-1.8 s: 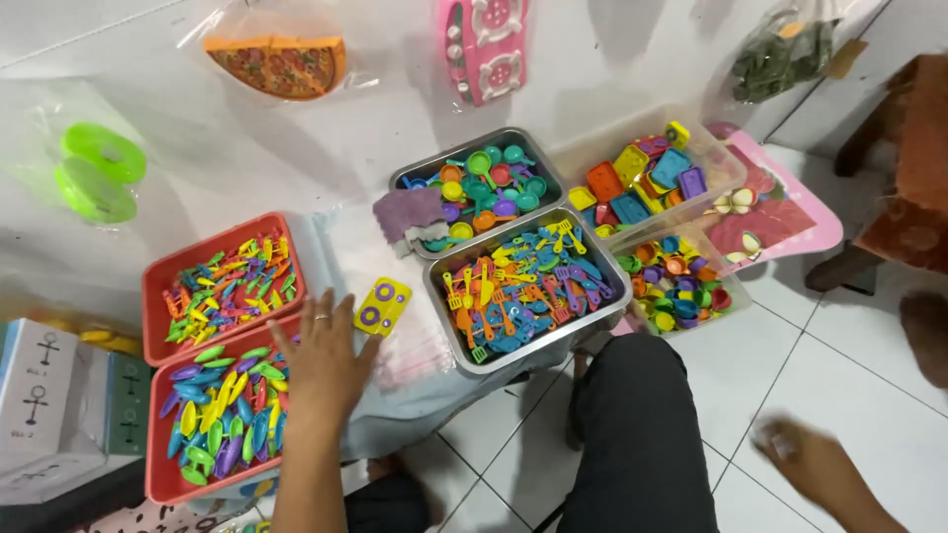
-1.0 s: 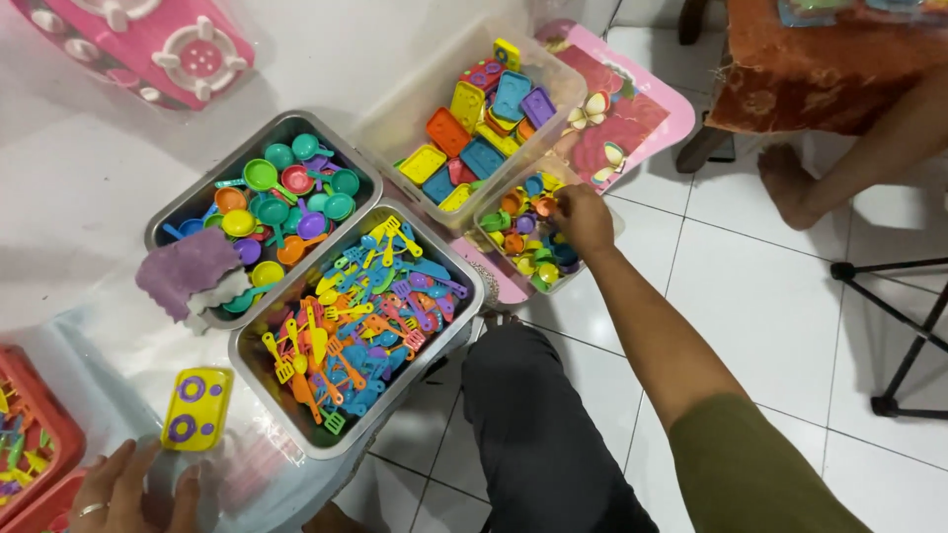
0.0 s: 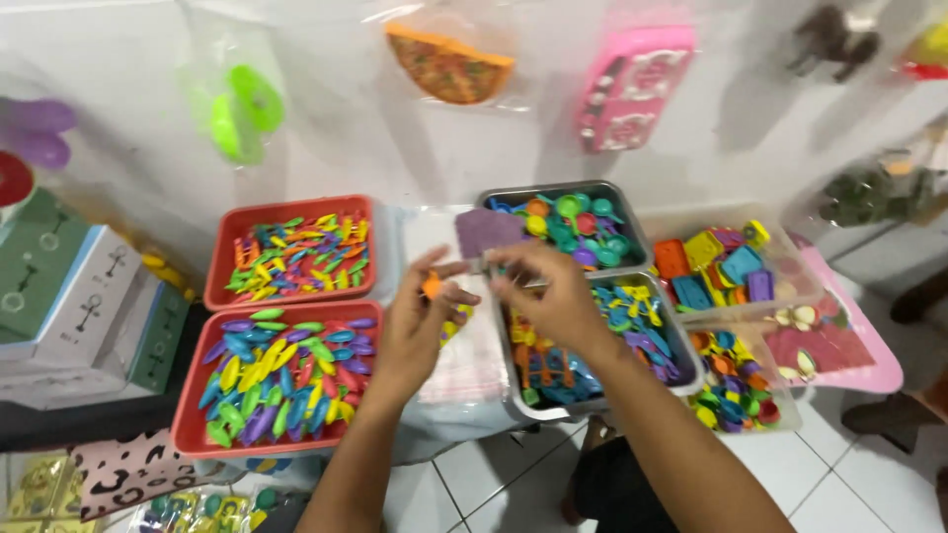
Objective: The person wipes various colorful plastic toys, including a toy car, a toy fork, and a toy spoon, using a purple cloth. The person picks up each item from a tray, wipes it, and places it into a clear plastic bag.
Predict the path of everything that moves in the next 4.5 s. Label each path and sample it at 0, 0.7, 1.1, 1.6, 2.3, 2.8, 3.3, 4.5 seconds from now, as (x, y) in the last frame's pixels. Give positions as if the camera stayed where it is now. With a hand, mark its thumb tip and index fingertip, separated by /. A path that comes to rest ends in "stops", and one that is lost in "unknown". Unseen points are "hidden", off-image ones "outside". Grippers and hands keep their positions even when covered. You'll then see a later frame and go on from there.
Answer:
purple cloth: (489, 234) (534, 218) (492, 284) (507, 314) (499, 324) (496, 317) (481, 290) (482, 315)
orange toy pot: (432, 286) (389, 275) (456, 290) (463, 282) (458, 283) (465, 287) (459, 293) hidden
left hand: (446, 288)/(445, 247) (394, 270)/(399, 250) (458, 293)/(471, 270) (473, 295)/(476, 265) (470, 302)/(468, 263) (477, 304)/(465, 263) (454, 290)/(463, 273) (467, 314)/(472, 293)
right hand: (493, 287)/(490, 265) (529, 218)/(535, 215) (469, 309)/(462, 304) (493, 316)/(475, 305) (475, 330)/(462, 309) (490, 315)/(483, 316) (472, 312)/(475, 281) (482, 340)/(473, 288)

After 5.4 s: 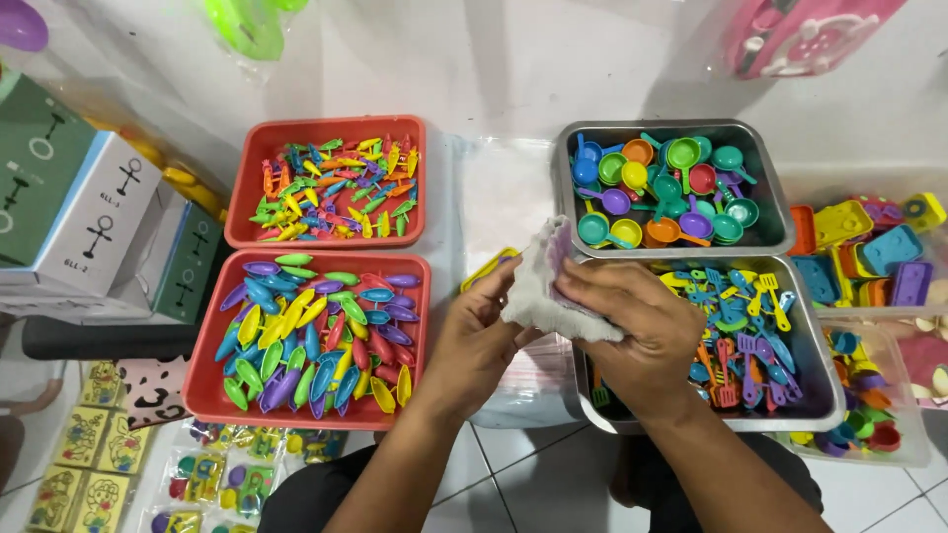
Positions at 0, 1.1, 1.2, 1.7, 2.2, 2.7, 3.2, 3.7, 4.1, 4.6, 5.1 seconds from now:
purple cloth: (555, 289) (549, 280) (542, 278) (537, 292) (548, 289) (535, 285) (542, 301) (560, 304) (584, 316) (548, 293) (557, 350)
orange toy pot: hidden (530, 283) hidden hidden hidden hidden (517, 285) (527, 297) (533, 317) (518, 290) (521, 299)
left hand: (530, 323)/(532, 257) (533, 299)/(522, 241) (529, 302)/(516, 241) (520, 299)/(515, 256) (528, 305)/(527, 260) (515, 306)/(523, 257) (538, 303)/(519, 272) (554, 304)/(531, 284) (538, 317)/(545, 292) (532, 300)/(531, 256) (549, 324)/(535, 264)
right hand: (549, 310)/(556, 285) (535, 297)/(541, 261) (548, 288)/(545, 266) (536, 302)/(523, 278) (551, 307)/(544, 266) (547, 305)/(530, 268) (528, 316)/(539, 282) (553, 294)/(546, 286) (559, 306)/(569, 294) (544, 301)/(528, 285) (567, 327)/(544, 317)

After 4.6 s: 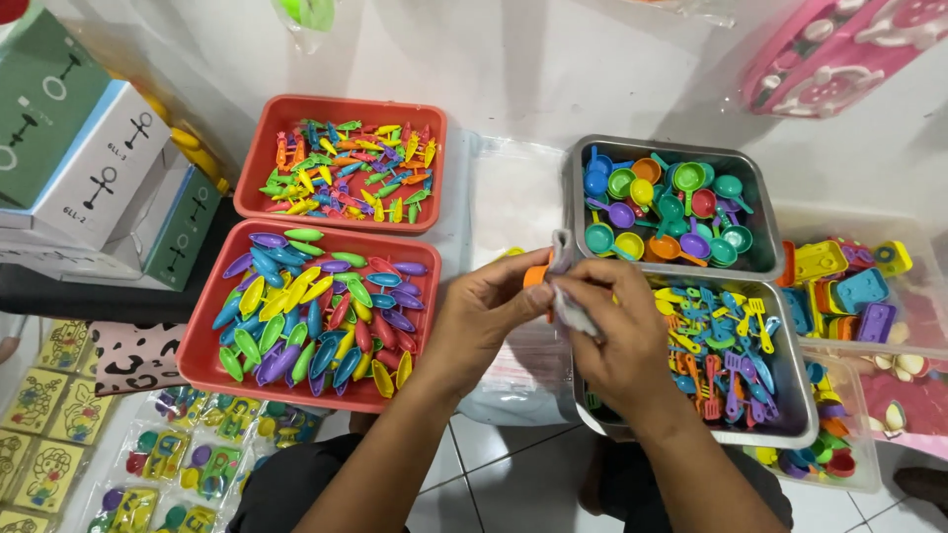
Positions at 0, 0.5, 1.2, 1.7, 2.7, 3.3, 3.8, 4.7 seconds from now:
purple cloth: (567, 289) (566, 348) (602, 266) (550, 275) (541, 290) (556, 301) (570, 304) (630, 286)
orange toy pot: (536, 284) (539, 292) (525, 269) hidden hidden hidden (531, 283) (540, 300)
left hand: (551, 294)/(550, 253) (567, 319)/(557, 259) (527, 271)/(525, 240) (524, 287)/(522, 247) (541, 289)/(525, 251) (532, 289)/(505, 220) (547, 278)/(523, 252) (577, 315)/(572, 227)
right hand: (562, 297)/(549, 280) (577, 326)/(555, 315) (614, 264)/(615, 252) (567, 316)/(554, 250) (565, 294)/(544, 257) (541, 308)/(536, 271) (558, 327)/(562, 270) (643, 270)/(645, 255)

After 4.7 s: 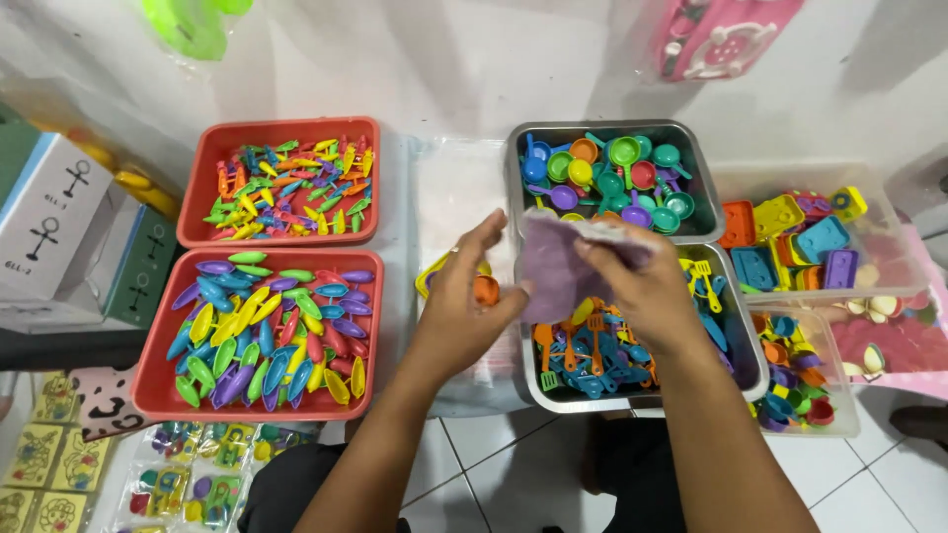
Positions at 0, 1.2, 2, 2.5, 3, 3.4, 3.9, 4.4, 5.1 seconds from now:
purple cloth: (569, 266) (515, 288) (476, 244) (355, 238) (359, 233) (360, 236) (441, 240) (478, 251) (476, 262)
yellow toy pan: hidden hidden hidden (577, 172) (577, 172) (589, 165) (507, 236) (506, 234) (495, 253)
left hand: (517, 300)/(501, 216) (485, 267)/(492, 253) (464, 253)/(460, 236) (318, 216)/(339, 222) (349, 226)/(349, 217) (353, 228)/(354, 217) (439, 245)/(462, 262) (477, 290)/(493, 271) (461, 296)/(475, 284)
right hand: (578, 249)/(579, 234) (549, 266)/(549, 245) (502, 296)/(509, 266) (647, 200)/(646, 194) (611, 215)/(609, 198) (592, 189)/(593, 156) (536, 226)/(504, 201) (523, 263)/(527, 259) (514, 278)/(514, 274)

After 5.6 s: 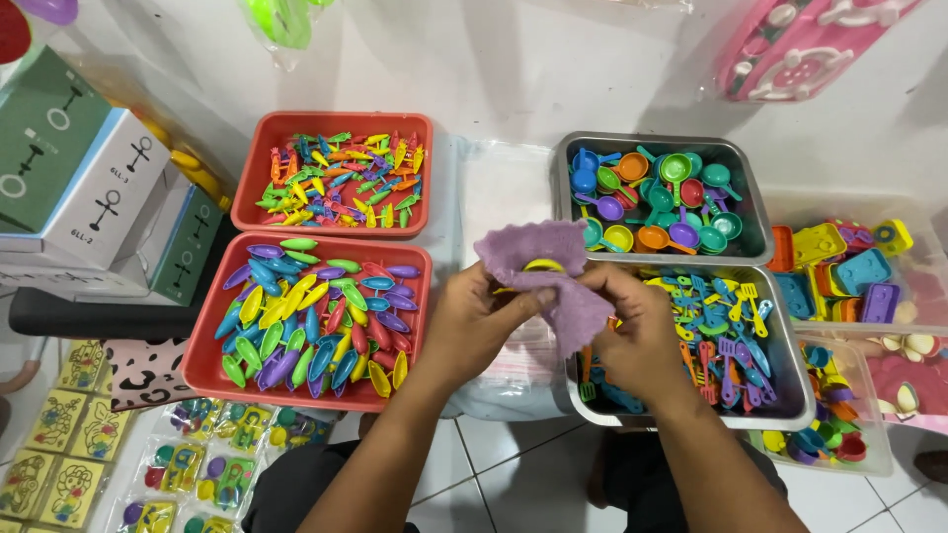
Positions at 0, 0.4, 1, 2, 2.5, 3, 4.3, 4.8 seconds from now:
purple cloth: (545, 275) (540, 280) (537, 280) (535, 288) (522, 267) (504, 265) (453, 238) (459, 236)
yellow toy pan: (544, 269) (539, 274) (537, 276) (519, 265) (510, 260) (502, 256) (511, 263) (511, 263)
blue toy fork and spoon set: hidden hidden hidden hidden hidden hidden (718, 303) (727, 276)
left hand: (544, 298)/(541, 272) (538, 289)/(540, 274) (525, 283)/(529, 280) (506, 281)/(513, 277) (505, 262)/(517, 294) (500, 272)/(503, 283) (433, 235)/(451, 214) (453, 242)/(456, 208)
right hand: (564, 301)/(564, 302) (562, 296)/(559, 305) (565, 293)/(559, 295) (560, 288)/(550, 287) (541, 296)/(532, 291) (543, 284)/(531, 276) (700, 317)/(702, 294) (751, 255)/(750, 245)

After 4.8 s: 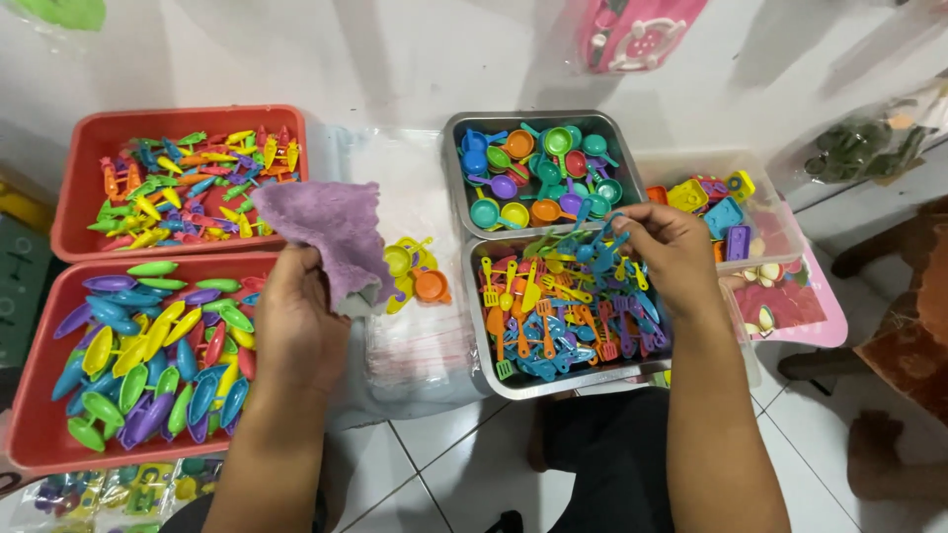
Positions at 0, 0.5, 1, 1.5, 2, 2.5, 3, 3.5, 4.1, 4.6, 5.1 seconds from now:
purple cloth: (332, 237) (363, 247) (408, 258) (430, 281) (441, 300) (436, 304) (420, 298) (412, 275) (417, 281) (400, 280) (403, 288)
blue toy fork and spoon set: (600, 246) (605, 252) (574, 238) (471, 265) (461, 267) (455, 266) (439, 280) (441, 265) (454, 238) (435, 245) (435, 245)
left hand: (323, 245)/(325, 206) (357, 257)/(359, 260) (400, 268)/(410, 269) (444, 290)/(440, 278) (450, 314)/(423, 329) (443, 307)/(438, 298) (430, 288)/(425, 293) (413, 271)/(413, 289) (414, 264)/(416, 286) (413, 263)/(399, 265) (419, 265)/(399, 283)
right hand: (617, 224)/(615, 215) (606, 235)/(595, 222) (599, 216)/(589, 204) (482, 259)/(472, 249) (461, 267)/(451, 256) (456, 269)/(447, 251) (448, 279)/(443, 253) (445, 284)/(441, 247) (489, 231)/(489, 225) (447, 272)/(453, 261) (454, 269)/(458, 261)

